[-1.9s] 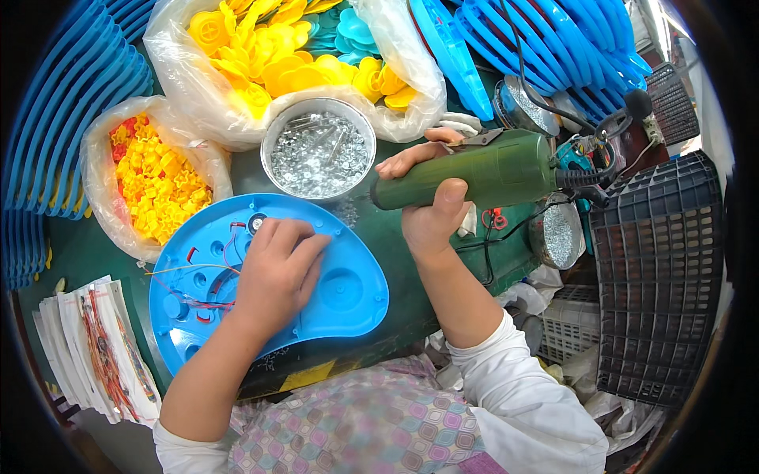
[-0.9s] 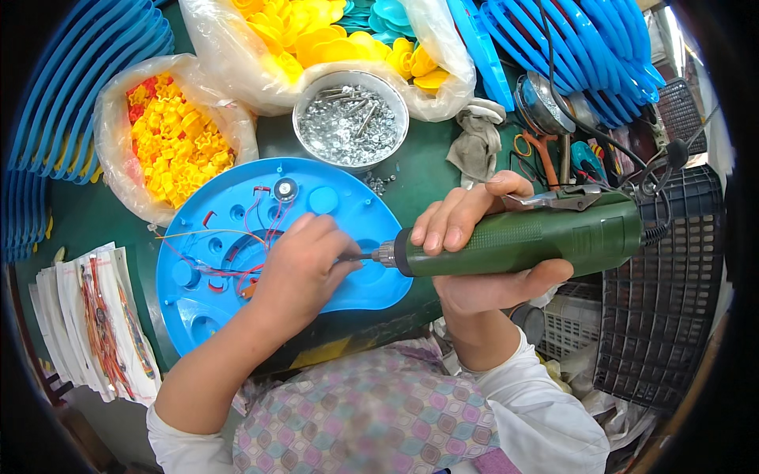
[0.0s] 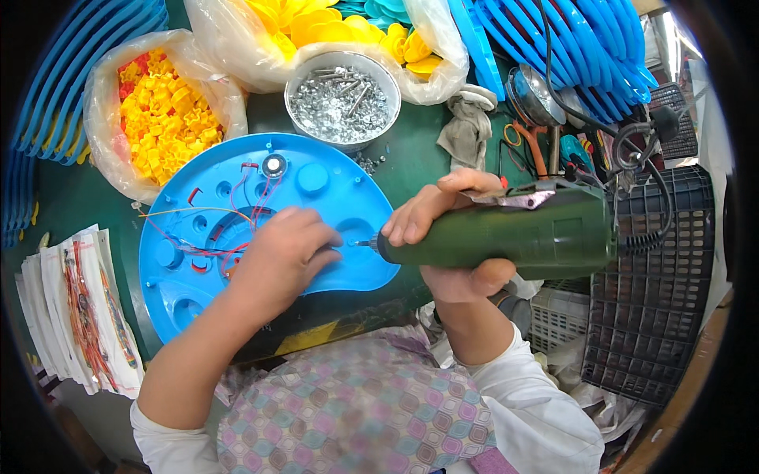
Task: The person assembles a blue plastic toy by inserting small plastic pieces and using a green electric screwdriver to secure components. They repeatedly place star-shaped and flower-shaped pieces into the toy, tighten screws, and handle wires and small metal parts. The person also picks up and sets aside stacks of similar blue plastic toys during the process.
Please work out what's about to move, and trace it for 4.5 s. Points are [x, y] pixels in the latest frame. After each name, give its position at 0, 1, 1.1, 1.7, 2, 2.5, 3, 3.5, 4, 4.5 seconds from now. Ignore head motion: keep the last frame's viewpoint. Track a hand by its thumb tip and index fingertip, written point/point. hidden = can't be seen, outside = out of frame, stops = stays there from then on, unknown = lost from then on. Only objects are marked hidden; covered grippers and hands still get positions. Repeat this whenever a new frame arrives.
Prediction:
green electric screwdriver: [498, 236] [482, 227] [482, 225] [476, 215] [485, 242] [203, 304] [175, 313] [163, 278] [504, 115] [475, 95]
blue plastic toy base: [263, 228] [263, 228] [263, 228] [263, 228] [263, 228] [263, 228] [264, 227] [271, 231] [267, 244] [267, 244]
left hand: [329, 261]/[336, 243] [330, 266]/[336, 252] [330, 266]/[336, 252] [336, 266]/[337, 254] [314, 260]/[307, 248] [182, 303]/[147, 276] [197, 304]/[174, 281] [199, 305]/[173, 278] [214, 209]/[208, 175] [335, 142]/[335, 137]
right hand: [521, 285]/[441, 168] [493, 282]/[418, 176] [491, 279]/[417, 176] [505, 288]/[394, 169] [577, 327]/[432, 137] [243, 384]/[164, 234] [177, 384]/[159, 259] [162, 335]/[144, 253] [518, 96]/[482, 54] [463, 80]/[443, 57]

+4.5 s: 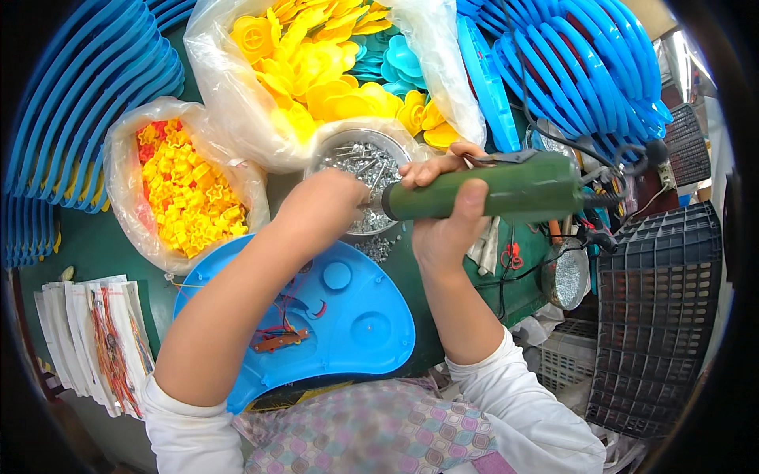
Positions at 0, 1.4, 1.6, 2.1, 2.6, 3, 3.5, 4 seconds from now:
green electric screwdriver: [486, 193] [427, 242] [435, 245] [441, 246] [411, 232] [395, 233] [374, 257] [361, 245]
left hand: [353, 214]/[353, 208] [293, 269]/[289, 245] [295, 267]/[287, 254] [304, 271]/[292, 261] [304, 269]/[293, 260] [299, 272]/[292, 260] [292, 279]/[282, 259] [291, 278]/[281, 262]
right hand: [475, 185]/[457, 144] [478, 258]/[398, 166] [492, 261]/[399, 168] [460, 265]/[401, 173] [390, 254]/[365, 178] [409, 259]/[349, 156] [418, 286]/[341, 167] [372, 264]/[338, 175]

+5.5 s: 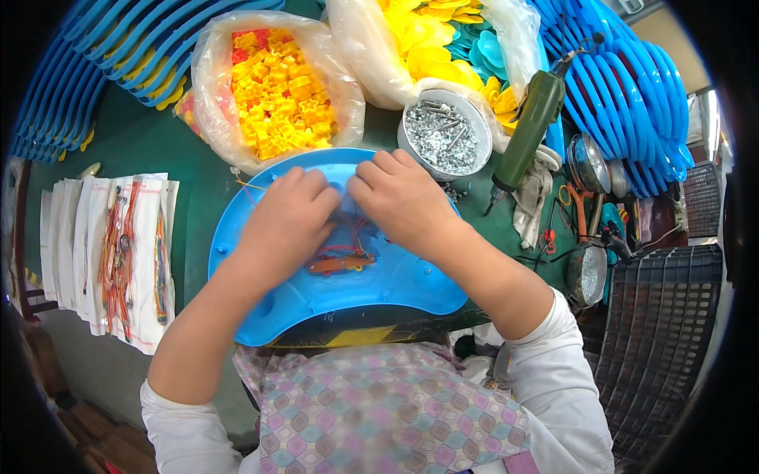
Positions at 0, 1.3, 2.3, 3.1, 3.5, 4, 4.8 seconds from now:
thin red and yellow wires: [342, 241] [298, 242] [279, 257] [324, 241] [314, 239] [318, 242] [335, 236]
left hand: [327, 221]/[325, 214] [274, 212]/[283, 197] [271, 263]/[255, 242] [315, 224]/[313, 227] [295, 232]/[288, 214] [302, 241]/[283, 220] [305, 237]/[299, 221]
right hand: [366, 204]/[365, 197] [343, 238]/[339, 219] [336, 262]/[338, 251] [336, 218]/[314, 201] [315, 219]/[307, 211] [310, 215]/[308, 211] [337, 198]/[338, 193]

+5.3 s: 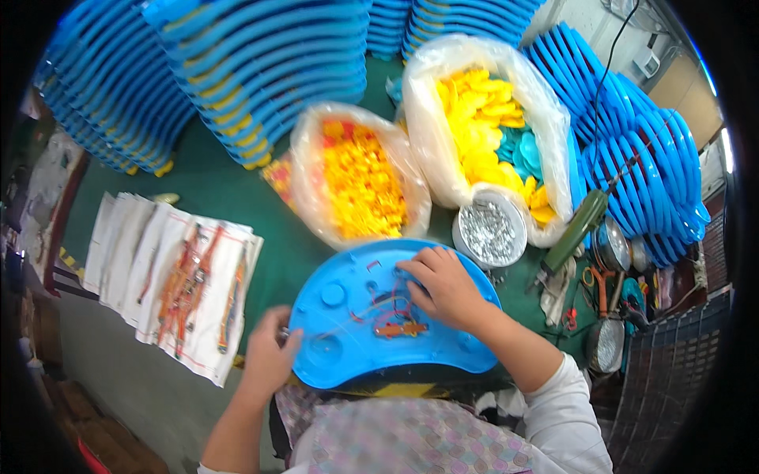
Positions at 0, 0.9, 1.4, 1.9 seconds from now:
blue plastic toy base: [391, 308] outside stops
left hand: [296, 331]/[290, 310] outside outside [152, 7]/outside
right hand: [411, 285]/[401, 267] [421, 298]/[411, 280] [400, 292]/[387, 267] [392, 297]/[378, 274]

